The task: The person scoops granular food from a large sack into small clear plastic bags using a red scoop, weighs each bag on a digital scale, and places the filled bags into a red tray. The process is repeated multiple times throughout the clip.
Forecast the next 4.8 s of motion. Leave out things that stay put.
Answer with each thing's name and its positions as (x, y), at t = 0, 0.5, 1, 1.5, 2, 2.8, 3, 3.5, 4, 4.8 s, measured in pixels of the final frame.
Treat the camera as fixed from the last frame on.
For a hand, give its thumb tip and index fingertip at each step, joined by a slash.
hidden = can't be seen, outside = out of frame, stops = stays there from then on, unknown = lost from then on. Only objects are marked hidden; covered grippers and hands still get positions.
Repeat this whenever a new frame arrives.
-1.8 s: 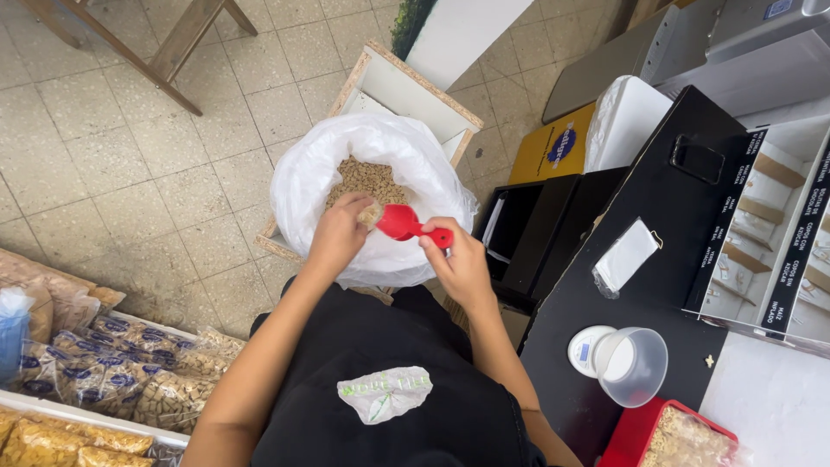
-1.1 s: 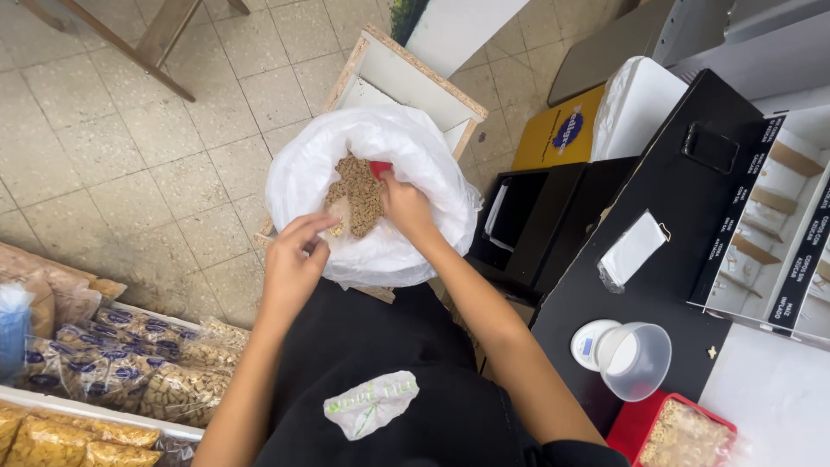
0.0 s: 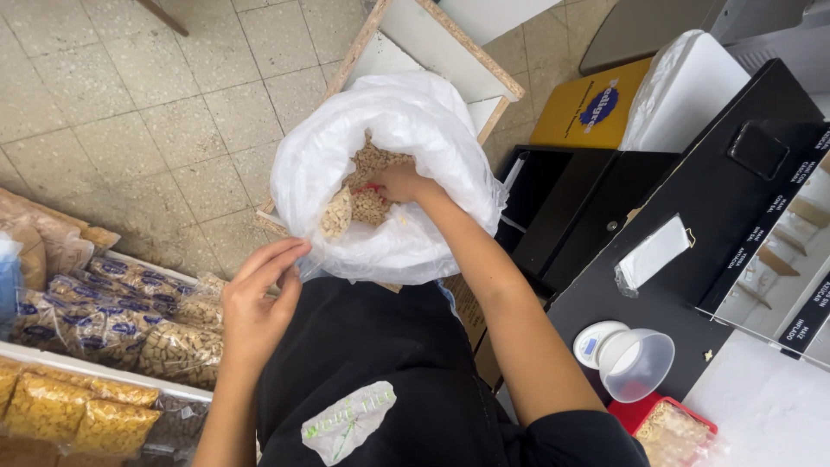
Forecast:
red plastic scoop: (373, 188) (373, 194) (383, 187) (424, 216) (413, 213) (443, 211) (416, 196) (376, 174) (360, 186) (408, 198)
small clear bag of cereal: (336, 215) (335, 216) (337, 222) (368, 224) (388, 229) (365, 221) (356, 222) (344, 229) (344, 226) (356, 227)
left hand: (294, 268)/(310, 248) (298, 265)/(316, 244) (313, 266)/(328, 239) (357, 227)/(375, 200) (382, 233)/(403, 211) (345, 235)/(366, 205) (333, 237)/(356, 206) (312, 255)/(328, 221) (315, 250)/(331, 216) (332, 246)/(354, 215)
right hand: (375, 193)/(368, 186) (373, 197)/(375, 202) (397, 200)/(397, 208) (440, 264)/(433, 221) (425, 253)/(428, 225) (464, 255)/(468, 231) (435, 234)/(434, 207) (391, 191)/(389, 184) (375, 193)/(365, 192) (440, 227)/(426, 214)

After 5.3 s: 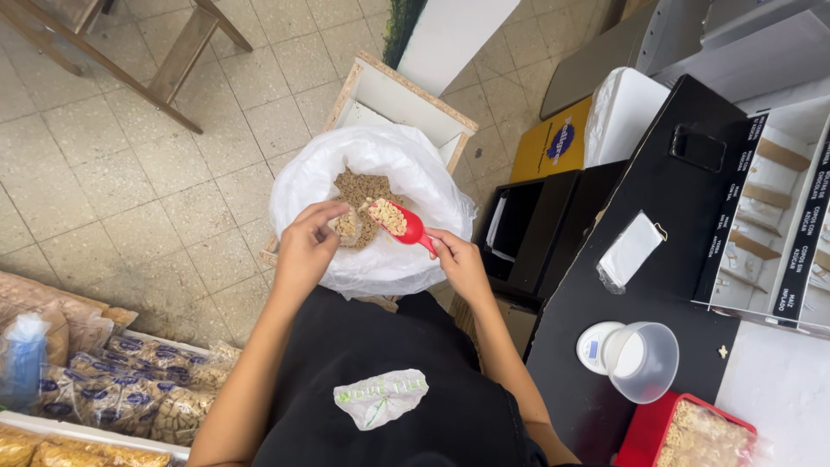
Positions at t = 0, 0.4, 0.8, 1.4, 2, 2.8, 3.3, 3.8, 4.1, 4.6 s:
red plastic scoop: (403, 224) (396, 241) (396, 241) (400, 239) (407, 230) (366, 208) stops
small clear bag of cereal: (346, 226) (351, 233) (354, 229) (357, 231) (350, 223) (380, 288) (520, 321) (591, 398) (610, 414) (630, 420)
left hand: (331, 238)/(348, 209) (346, 235)/(364, 210) (348, 235)/(366, 212) (353, 236)/(372, 214) (336, 234)/(358, 209) (385, 285)/(404, 302) (513, 370)/(573, 298) (601, 438)/(638, 412) (642, 458)/(673, 442) (661, 445)/(685, 420)
right hand: (437, 241)/(423, 228) (432, 254)/(414, 245) (410, 279)/(404, 262) (424, 261)/(416, 259) (440, 254)/(431, 241) (354, 273)/(360, 238) (464, 320)/(485, 294) (551, 385)/(575, 376) (561, 395)/(584, 392) (616, 401)/(630, 398)

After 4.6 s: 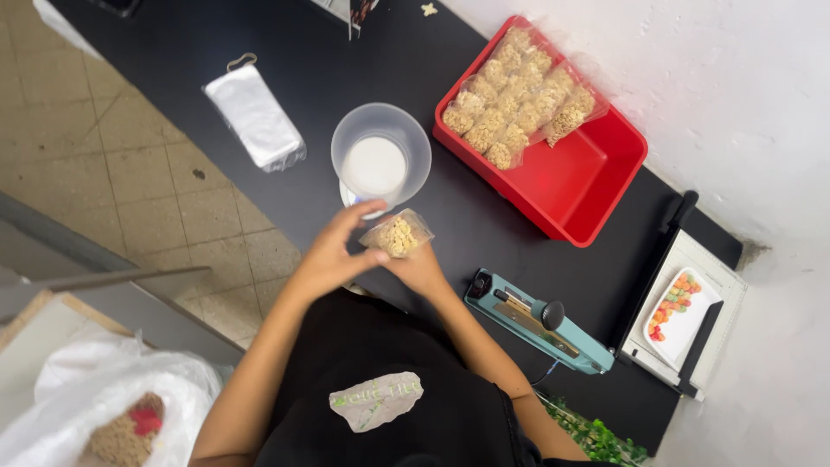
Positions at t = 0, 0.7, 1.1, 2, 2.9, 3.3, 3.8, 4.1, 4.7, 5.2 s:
small clear bag of cereal: (399, 235) (387, 160) (386, 157) (382, 164) (380, 158) stops
left hand: (391, 259)/(383, 206) (383, 181)/(390, 137) (372, 168)/(387, 137) (364, 175)/(379, 144) (370, 163)/(375, 150) (361, 168)/(370, 138) (296, 149)/(294, 119) (193, 156)/(187, 128) (245, 180)/(245, 159) (222, 240)/(224, 222)
right hand: (367, 254)/(381, 219) (372, 177)/(385, 144) (373, 173)/(389, 142) (379, 183)/(390, 147) (382, 170)/(389, 148) (383, 176)/(395, 144) (418, 182)/(447, 143) (456, 203)/(470, 182) (371, 176)/(394, 128) (358, 172)/(361, 142)

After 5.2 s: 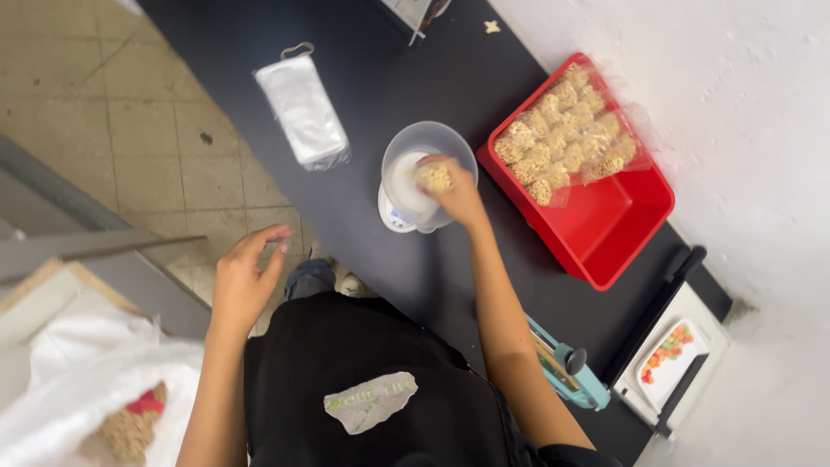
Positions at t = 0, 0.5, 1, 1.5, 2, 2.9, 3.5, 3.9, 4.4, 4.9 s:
small clear bag of cereal: (436, 176) (344, 306) (193, 437) outside outside outside outside (277, 420) (405, 356) (440, 321)
left hand: (282, 247)/(286, 228) (310, 380)/(300, 353) outside/(180, 459) outside outside outside outside (283, 462)/(252, 412) (412, 378)/(400, 337) (441, 338)/(431, 296)
right hand: (414, 189)/(422, 160) (328, 343)/(315, 303) outside/(156, 438) outside outside outside outside (247, 453)/(255, 393) (386, 395)/(396, 347) (473, 323)/(471, 319)

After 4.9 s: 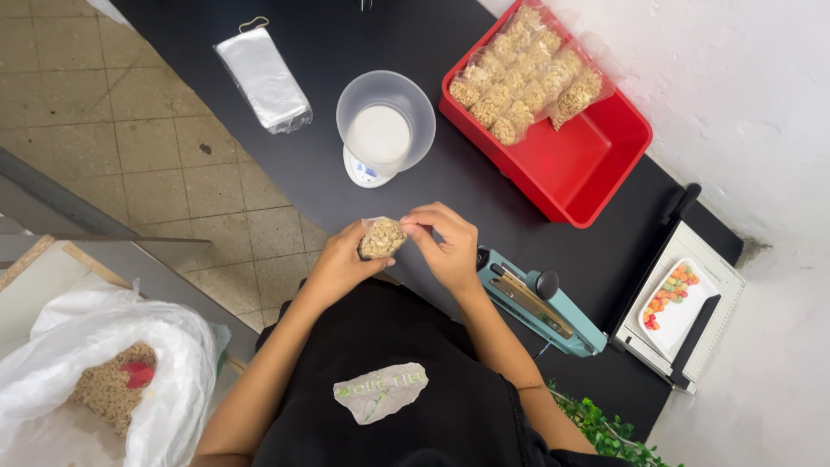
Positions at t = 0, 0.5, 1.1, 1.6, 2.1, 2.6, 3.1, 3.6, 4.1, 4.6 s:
small clear bag of cereal: (381, 239) (395, 145) (393, 105) (385, 113) (383, 118) (381, 115) (381, 115) (426, 58) (630, 50) (598, 69)
left hand: (394, 266)/(382, 226) (397, 174)/(398, 129) (386, 94)/(391, 92) (369, 127)/(382, 93) (363, 134)/(376, 92) (230, 131)/(210, 103) (245, 157)/(232, 131) (228, 163)/(223, 145) (259, 153)/(257, 136) (261, 159)/(259, 145)
right hand: (401, 222)/(401, 221) (416, 131)/(415, 131) (410, 101)/(410, 100) (384, 130)/(398, 93) (381, 143)/(394, 101) (460, 179)/(472, 162) (392, 130)/(399, 114) (454, 52)/(448, 49) (660, 51)/(646, 44) (592, 99)/(584, 89)

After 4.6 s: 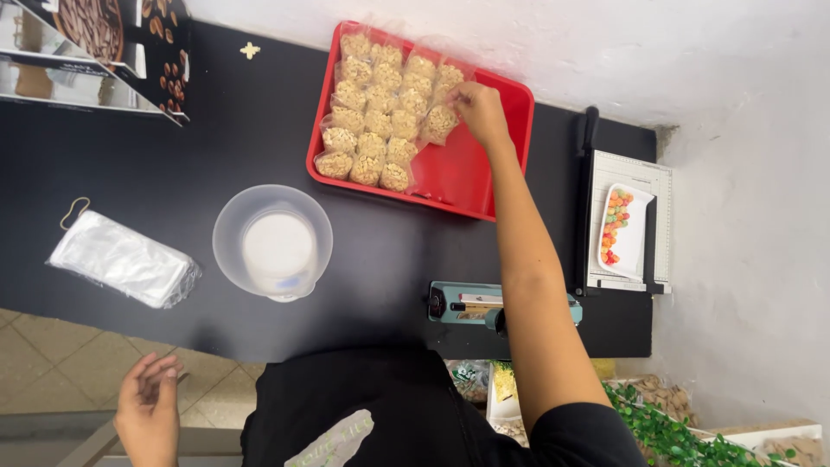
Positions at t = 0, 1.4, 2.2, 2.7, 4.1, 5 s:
small clear bag of cereal: (449, 83) outside hidden hidden hidden hidden
empty clear plastic bag: hidden hidden hidden hidden (157, 317) (247, 406)
left hand: (167, 372)/(155, 357) (190, 454)/(182, 432) (121, 301)/(103, 284) (117, 298)/(105, 279) (141, 280)/(98, 265) (225, 423)/(209, 411)
right hand: (459, 106)/(446, 102) outside (176, 300)/(161, 289) (159, 287)/(157, 291) (176, 344)/(181, 345) (262, 382)/(270, 377)

